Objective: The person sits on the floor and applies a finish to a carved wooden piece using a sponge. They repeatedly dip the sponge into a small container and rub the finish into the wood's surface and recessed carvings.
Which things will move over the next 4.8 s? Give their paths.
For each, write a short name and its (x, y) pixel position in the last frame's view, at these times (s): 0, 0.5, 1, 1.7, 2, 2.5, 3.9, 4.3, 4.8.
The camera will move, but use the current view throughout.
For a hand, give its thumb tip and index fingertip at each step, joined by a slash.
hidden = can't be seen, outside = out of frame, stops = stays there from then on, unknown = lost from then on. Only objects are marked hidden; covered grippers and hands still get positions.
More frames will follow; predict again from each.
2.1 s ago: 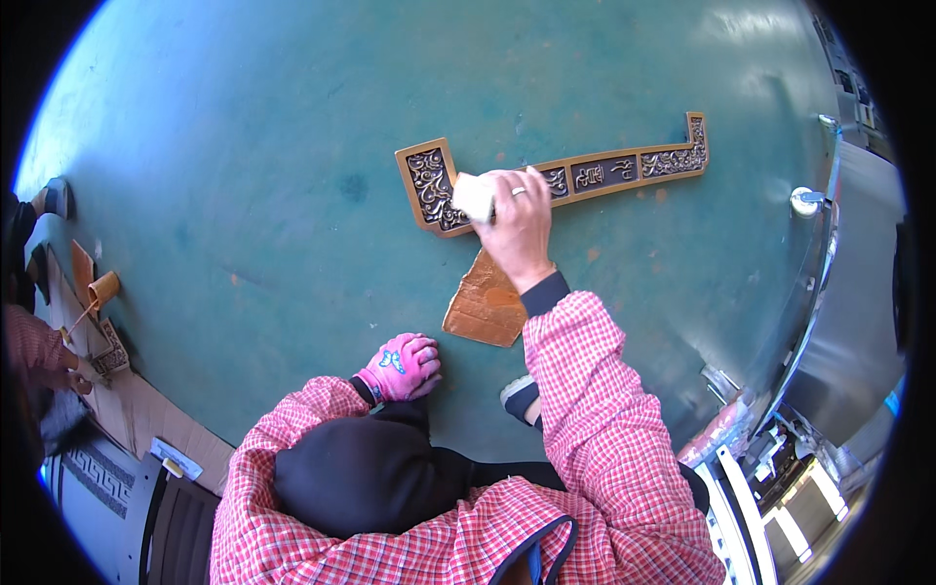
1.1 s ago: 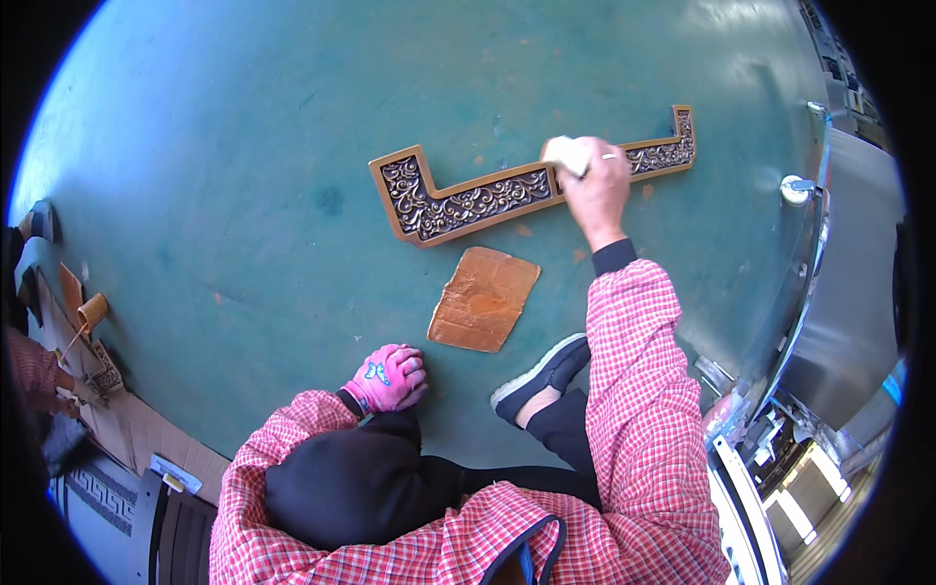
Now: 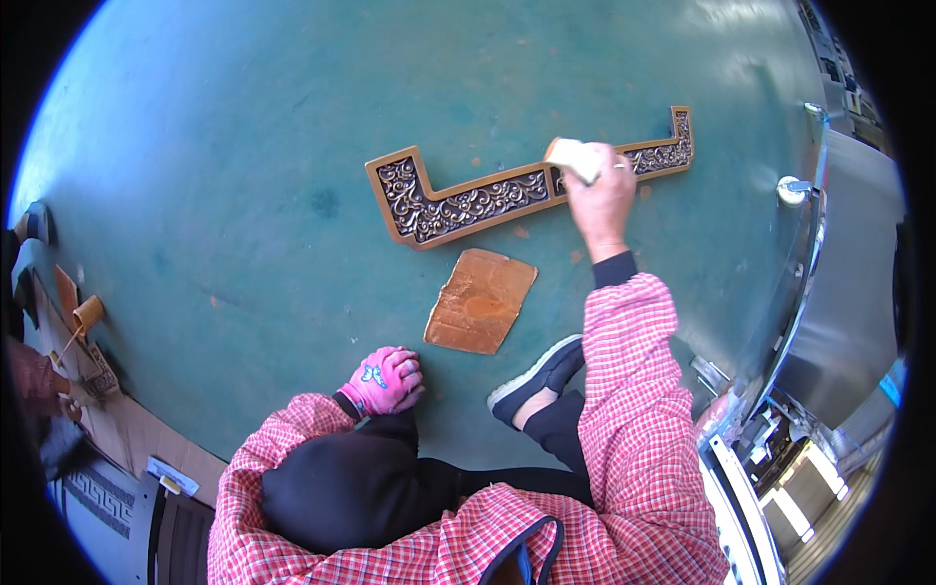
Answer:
white sponge: (575, 159) (582, 186) (579, 180) (572, 216) (481, 244) (421, 275) (414, 142) (454, 119) (456, 176)
left hand: (419, 388)/(417, 377) (418, 391)/(415, 380) (420, 390)/(416, 378) (420, 390)/(417, 378) (418, 388)/(417, 377) (424, 388)/(422, 376) (410, 210)/(399, 190) (407, 204)/(401, 186) (391, 200)/(397, 191)
right hand: (565, 167)/(584, 150) (577, 196)/(588, 175) (568, 193)/(585, 169) (555, 221)/(580, 212) (468, 255)/(496, 232) (416, 282)/(443, 257) (422, 148)/(415, 133) (444, 137)/(448, 108) (466, 174)/(450, 158)

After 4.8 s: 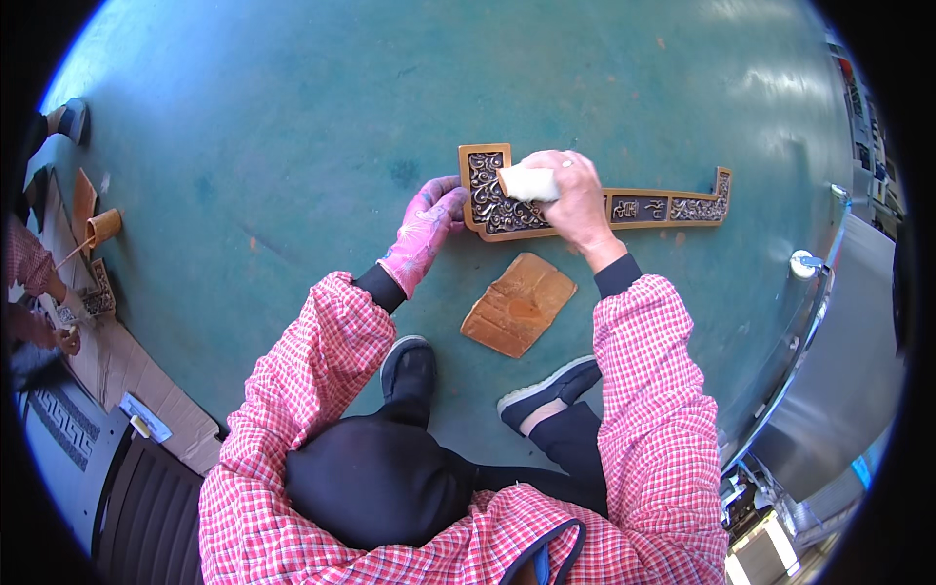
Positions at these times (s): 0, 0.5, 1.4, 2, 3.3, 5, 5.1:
white sponge: (528, 183) (556, 139) (499, 218) (516, 188) (501, 248) (494, 247) (502, 256)
left hand: (461, 189)/(463, 182) (448, 181)/(466, 184) (430, 182)/(462, 190) (433, 183)/(464, 191) (429, 175)/(466, 188) stops
right hand: (535, 183)/(528, 165) (550, 154)/(549, 134) (496, 225)/(502, 199) (516, 200)/(527, 179) (505, 249)/(509, 225) (494, 254)/(513, 235) (499, 260)/(517, 242)

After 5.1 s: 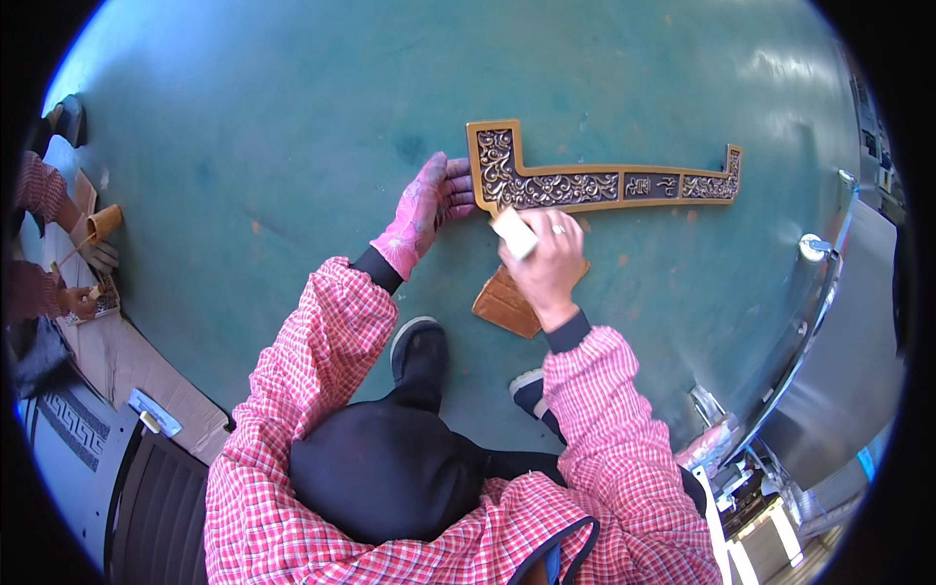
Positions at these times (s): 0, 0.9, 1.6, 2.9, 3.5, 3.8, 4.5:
white sponge: (513, 233) (575, 314) (501, 229) (551, 211) (621, 196) (610, 196) (548, 198)
left hand: (441, 152)/(476, 166) (482, 323)/(491, 296) (457, 378)/(468, 363) (454, 373)/(461, 360) stops
right hand: (510, 238)/(528, 218) (566, 314)/(582, 308) (493, 238)/(517, 221) (557, 215)/(577, 202) (595, 200)/(610, 187) (589, 200)/(604, 184) (550, 210)/(566, 188)

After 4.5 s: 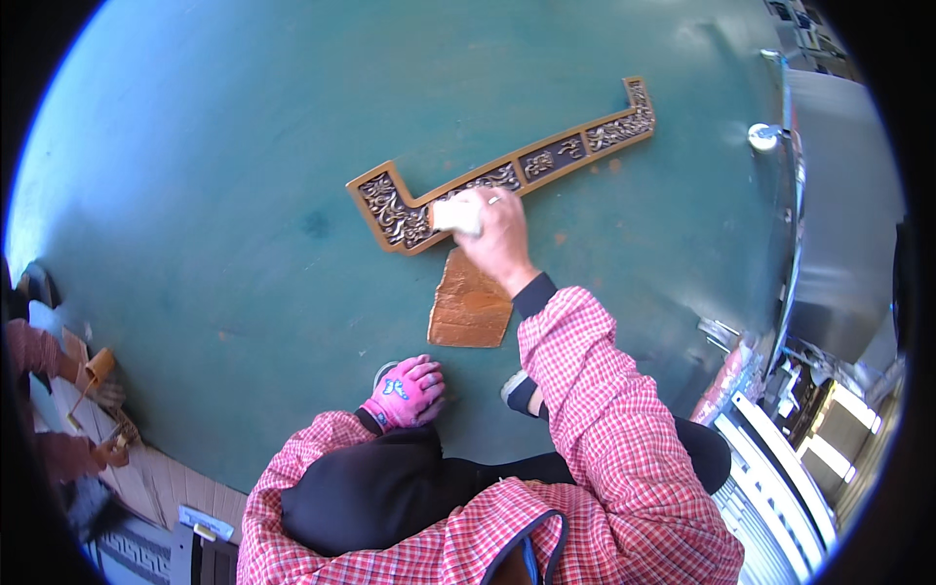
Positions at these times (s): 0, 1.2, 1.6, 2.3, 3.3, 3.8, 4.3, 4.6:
white sponge: (458, 214) (589, 162) (631, 143) (664, 136) (543, 277) (630, 252) (788, 494) hidden
gold-coated cardboard square: (472, 300) (472, 300) (472, 300) (472, 300) (491, 290) (547, 270) outside outside
left hand: (441, 402)/(443, 387) (302, 384)/(298, 350) (305, 336)/(312, 306) (371, 342)/(361, 316) (446, 300)/(426, 300) (494, 294)/(491, 281) (463, 580)/(470, 546) outside
right hand: (465, 223)/(469, 198) (591, 164)/(604, 151) (622, 148)/(639, 138) (655, 138)/(658, 132) (546, 288)/(527, 270) (639, 268)/(591, 238) (803, 514)/(756, 469) unknown

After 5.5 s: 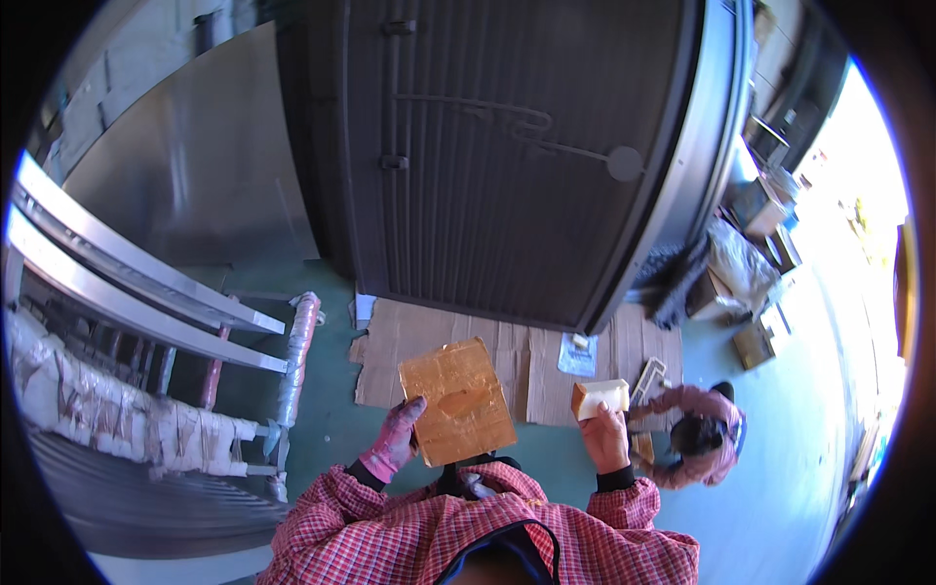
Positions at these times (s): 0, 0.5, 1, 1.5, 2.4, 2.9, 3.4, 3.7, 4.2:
white sponge: (600, 398) (552, 279) (535, 234) (504, 199) (502, 155) (517, 143) (518, 131) stops
gold-coated cardboard square: (458, 402) (422, 320) (394, 231) (379, 221) (350, 154) (386, 139) (410, 143) stops
left hand: (417, 400)/(433, 391) (384, 330)/(395, 325) (366, 243)/(379, 246) (339, 226)/(350, 228) (319, 157)/(329, 163) (357, 136)/(365, 146) (383, 134)/(388, 147) stops
right hand: (600, 403)/(596, 384) (555, 279)/(547, 271) (530, 234)/(536, 231) (493, 199)/(499, 201) (490, 152)/(503, 158) (505, 136)/(520, 144) (508, 125)/(525, 131) (505, 123)/(520, 127) (501, 123)/(515, 125)

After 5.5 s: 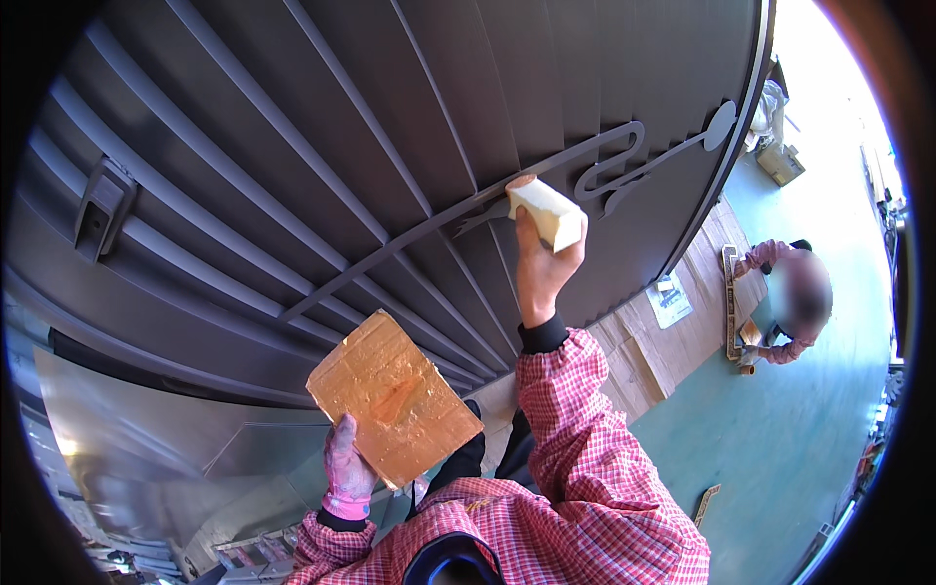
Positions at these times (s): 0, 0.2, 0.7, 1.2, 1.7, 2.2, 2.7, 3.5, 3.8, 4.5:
white sponge: (546, 212) (489, 236) (467, 245) (438, 262) (423, 276) (450, 264) (464, 258) (397, 291) (462, 249) (450, 262)
right hand: (514, 212)/(545, 198) (462, 244)/(487, 221) (443, 254)/(467, 229) (429, 263)/(447, 239) (417, 275)/(437, 249) (429, 267)/(454, 243) (437, 262)/(462, 242) (396, 288)/(409, 264) (433, 254)/(460, 236) (426, 264)/(453, 245)

